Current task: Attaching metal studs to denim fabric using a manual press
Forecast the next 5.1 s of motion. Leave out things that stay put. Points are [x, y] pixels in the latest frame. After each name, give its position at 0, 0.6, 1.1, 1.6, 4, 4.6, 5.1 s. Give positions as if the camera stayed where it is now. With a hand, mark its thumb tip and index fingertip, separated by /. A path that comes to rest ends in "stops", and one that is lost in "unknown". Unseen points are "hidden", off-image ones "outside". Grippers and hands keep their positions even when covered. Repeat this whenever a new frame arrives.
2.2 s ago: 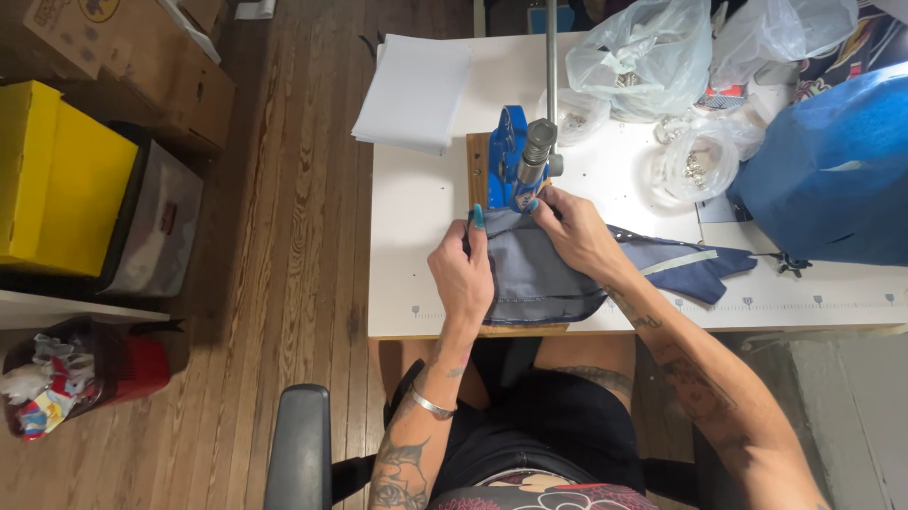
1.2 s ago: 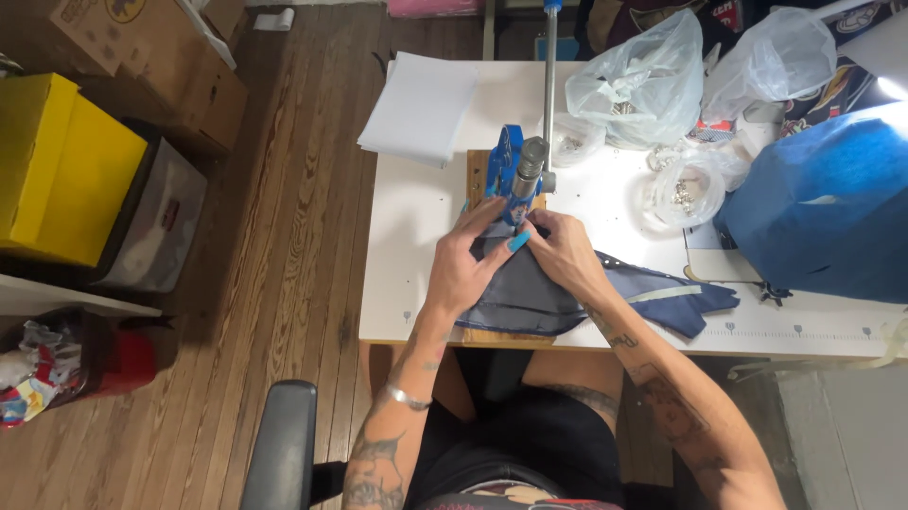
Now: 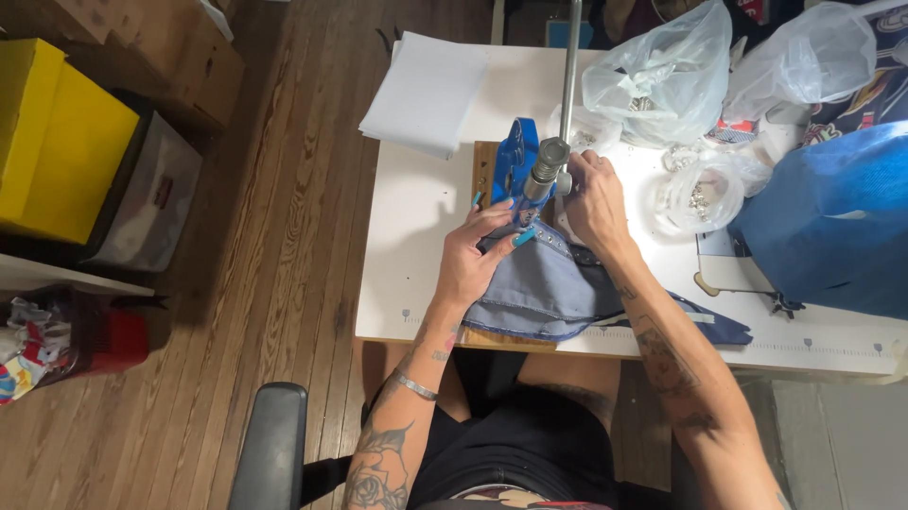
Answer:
blue denim fabric piece: [565, 288] [551, 296] [556, 299] [551, 298] [545, 293] stops
metal press lever: [570, 68] [570, 68] [570, 68] [570, 68] [550, 249] [567, 75] [567, 75]
left hand: [524, 235]/[517, 220] [519, 239]/[513, 221] [519, 237]/[514, 218] [522, 242]/[515, 228] [511, 243]/[509, 221] [468, 235]/[463, 209] [483, 213]/[483, 225]
right hand: [573, 188]/[568, 176] [525, 230]/[528, 227] [517, 233]/[519, 232] [513, 231]/[527, 227] [682, 300]/[648, 320] [580, 152]/[576, 155] [521, 217]/[529, 236]

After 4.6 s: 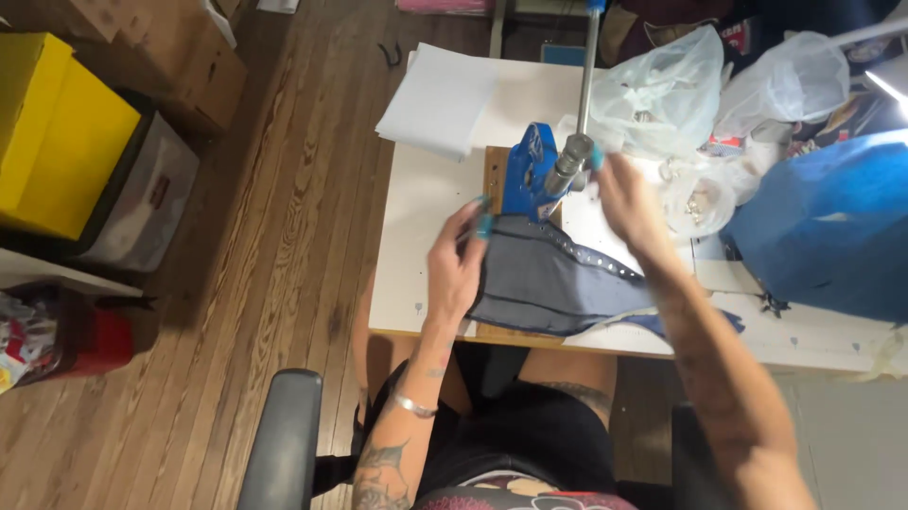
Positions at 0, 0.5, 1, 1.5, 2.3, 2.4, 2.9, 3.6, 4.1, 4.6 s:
blue denim fabric piece: [565, 280] [565, 282] [574, 287] [612, 306] [603, 297] stops
left hand: [493, 225]/[487, 202] [502, 208]/[499, 221] [513, 208]/[505, 242] [528, 260]/[517, 271] [527, 260]/[519, 262] [523, 261]/[519, 257] [521, 261]/[516, 259] [523, 257]/[515, 259] [527, 255]/[513, 269] [525, 253]/[513, 267]
right hand: [597, 152]/[591, 156] [540, 212]/[544, 231] [556, 213]/[560, 229] [717, 202]/[723, 202] [695, 190]/[699, 196] [695, 188]/[701, 200] [698, 195]/[699, 197] [577, 226]/[574, 215] [580, 227]/[582, 214] [564, 227]/[570, 213]

